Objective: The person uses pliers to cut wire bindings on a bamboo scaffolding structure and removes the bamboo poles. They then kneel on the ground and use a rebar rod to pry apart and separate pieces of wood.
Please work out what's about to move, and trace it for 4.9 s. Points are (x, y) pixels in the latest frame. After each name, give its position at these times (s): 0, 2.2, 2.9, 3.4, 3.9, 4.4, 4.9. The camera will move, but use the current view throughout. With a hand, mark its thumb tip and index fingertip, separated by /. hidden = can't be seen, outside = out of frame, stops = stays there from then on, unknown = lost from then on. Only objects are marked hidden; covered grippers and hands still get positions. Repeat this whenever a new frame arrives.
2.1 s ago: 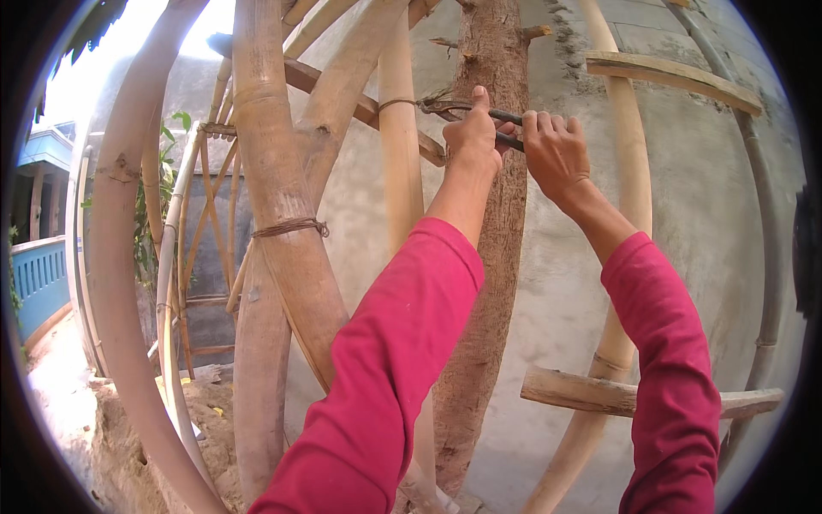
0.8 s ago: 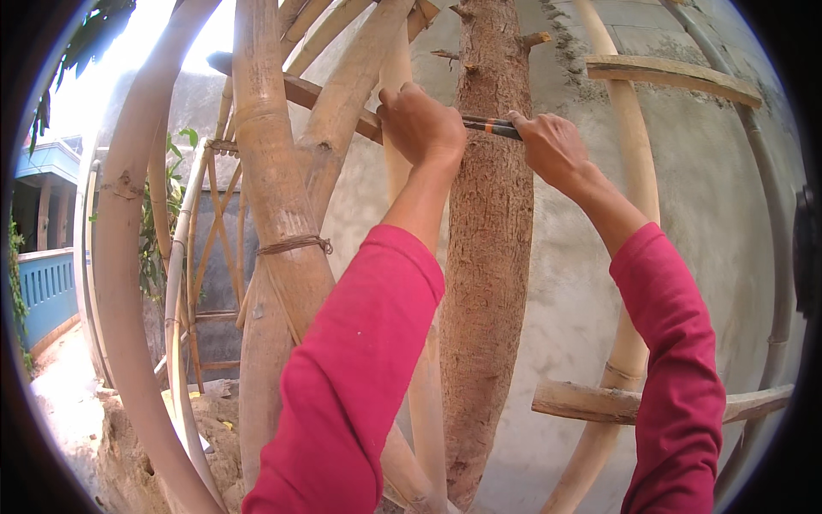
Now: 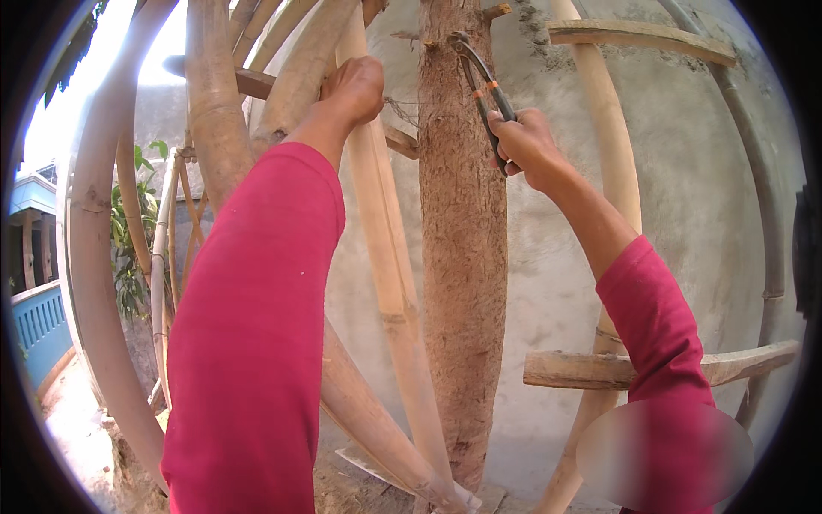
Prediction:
black pincer pliers with orange bands: (484, 91) (528, 163) (611, 174) (639, 172) (637, 177) (653, 180) (672, 177)
thin twisted binding wire: (396, 107) hidden (303, 146) (325, 197) (327, 188) (329, 180) (367, 202)
right hand: (490, 113)/(495, 138) (514, 215)/(537, 223) (566, 208)/(570, 229) (582, 198)/(581, 226) (581, 201)/(577, 228) (602, 193)/(596, 225) (655, 180)/(626, 204)

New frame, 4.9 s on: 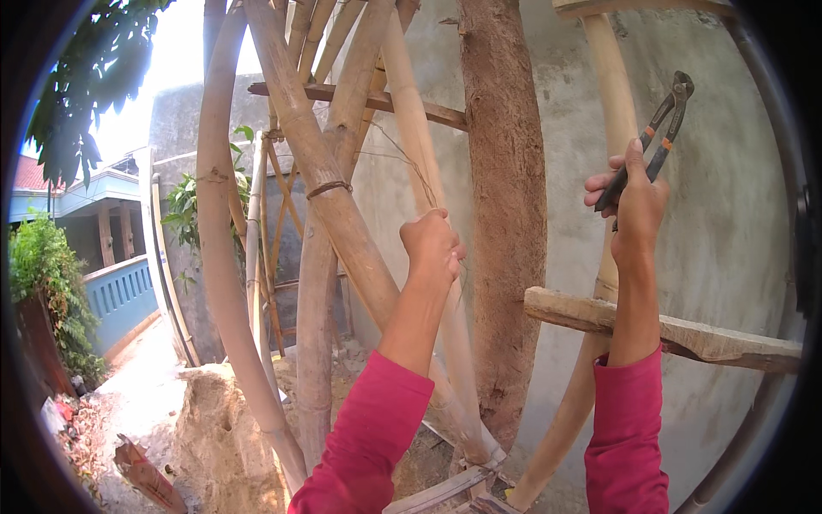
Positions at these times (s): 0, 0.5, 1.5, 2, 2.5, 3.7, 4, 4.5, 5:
black pincer pliers with orange bands: (658, 134) (628, 133) (612, 367) (672, 504) hidden hidden outside outside outside
thin twisted binding wire: (411, 167) (445, 302) (540, 367) (642, 476) hidden hidden hidden hidden hidden
left hand: (442, 215)/(446, 215) (467, 414)/(465, 431) (504, 458)/(499, 470) outside outside unknown
right hand: (635, 137)/(615, 161) (609, 145)/(596, 171) (564, 399)/(573, 400) (619, 504)/(623, 504) unknown

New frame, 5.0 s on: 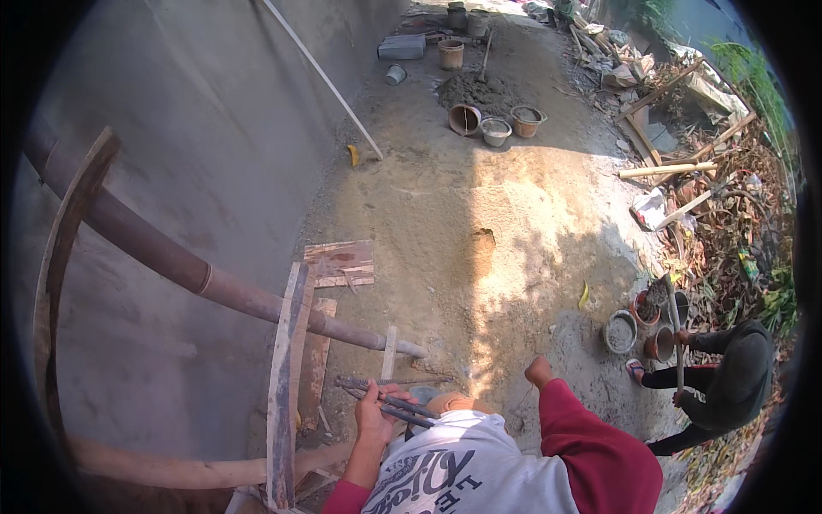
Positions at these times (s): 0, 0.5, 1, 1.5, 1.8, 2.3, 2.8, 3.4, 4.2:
black pincer pliers with orange bands: (384, 401) (376, 394) (377, 400) (382, 433) (368, 442) (360, 443) (365, 437) (371, 430) (278, 474)
thin twisted binding wire: hidden hidden hidden hidden (532, 297) (574, 278) (611, 259) hidden hidden
left hand: (369, 379)/(397, 386) (377, 370)/(392, 379) (380, 409)/(373, 411) (388, 442)/(382, 446) (374, 448)/(371, 457) (375, 441)/(373, 452) (387, 418)/(385, 430) (379, 435)/(384, 447) (287, 470)/(284, 473)
right hand: (533, 371)/(536, 370) (520, 414)/(522, 412) (518, 367)/(520, 363) (518, 413)/(522, 412) (535, 321)/(534, 323) (512, 420)/(512, 421) (602, 268)/(616, 271) (420, 330)/(421, 311) (330, 490)/(311, 475)

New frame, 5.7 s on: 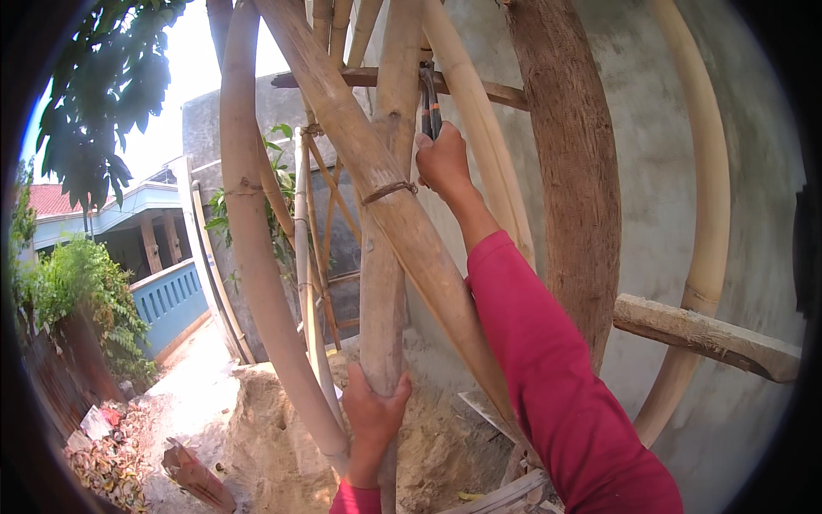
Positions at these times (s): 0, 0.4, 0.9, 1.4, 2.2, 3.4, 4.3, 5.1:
black pincer pliers with orange bands: (430, 107) (653, 117) (425, 137) (710, 96) (529, 214) (588, 414) outside outside
left hand: (405, 377)/(369, 374) (404, 377)/(369, 374) (397, 376)/(364, 371) (396, 377)/(363, 374) (400, 372)/(367, 371) (400, 369)/(369, 364) (399, 365)/(358, 352) (400, 461)/(358, 438)
right hand: (420, 136)/(430, 138) (548, 68)/(548, 69) (427, 168)/(437, 177) (610, 49)/(603, 47) (516, 250)/(514, 260) (571, 433)/(574, 430) outside outside

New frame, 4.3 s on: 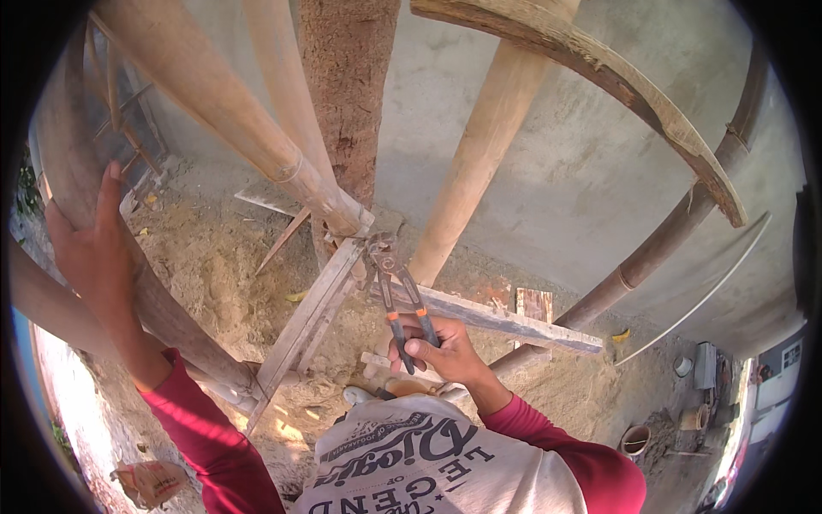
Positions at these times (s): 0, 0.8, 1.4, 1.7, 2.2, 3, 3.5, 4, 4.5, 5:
black pincer pliers with orange bands: (402, 306) (412, 381) (291, 452) (287, 472) (269, 470) outside (193, 472) (201, 470) (158, 420) (163, 345)
left hand: (110, 170)/(71, 192) (153, 319)/(94, 323) (310, 432)/(318, 424) (285, 455)/(289, 456) (268, 458)/(273, 466) outside (200, 470)/(206, 478) (204, 476)/(206, 485) (161, 433)/(158, 434) (160, 360)/(159, 355)
right hand: (404, 343)/(387, 320) (436, 403)/(418, 392) (320, 463)/(311, 447) (304, 443)/(304, 429) (325, 407)/(326, 399) (243, 465)/(236, 459) (240, 426)/(241, 417) (250, 421)/(257, 412) (217, 390)/(224, 390) (227, 320)/(238, 315)

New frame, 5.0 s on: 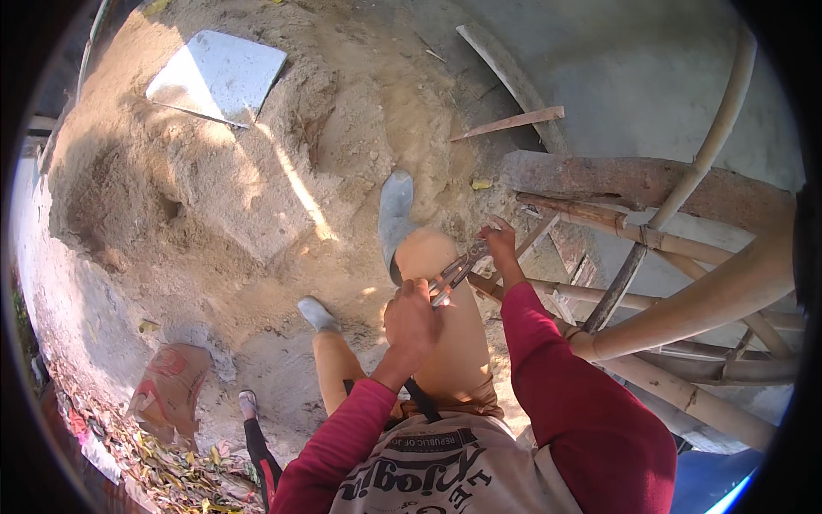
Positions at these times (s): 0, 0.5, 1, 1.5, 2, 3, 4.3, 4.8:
black pincer pliers with orange bands: (450, 276) (470, 166) (486, 163) (489, 173) (483, 206) (194, 266) (429, 365) (477, 376)
short tapered wooden slat: (510, 123) (510, 123) (508, 122) (515, 126) (536, 135) (310, 278) (558, 475) (531, 475)
left hand: (441, 304)/(425, 288) (465, 177)/(447, 164) (479, 173)/(461, 156) (477, 182)/(464, 166) (472, 227)/(459, 209) (240, 243)/(251, 226) (437, 372)/(431, 373) (473, 386)/(466, 384)
right hand: (481, 223)/(485, 215) (462, 155)/(464, 156) (463, 126)/(467, 130) (477, 140)/(490, 139) (524, 143)/(524, 146) (463, 381)/(448, 354) (534, 470)/(531, 460) (501, 483)/(499, 475)

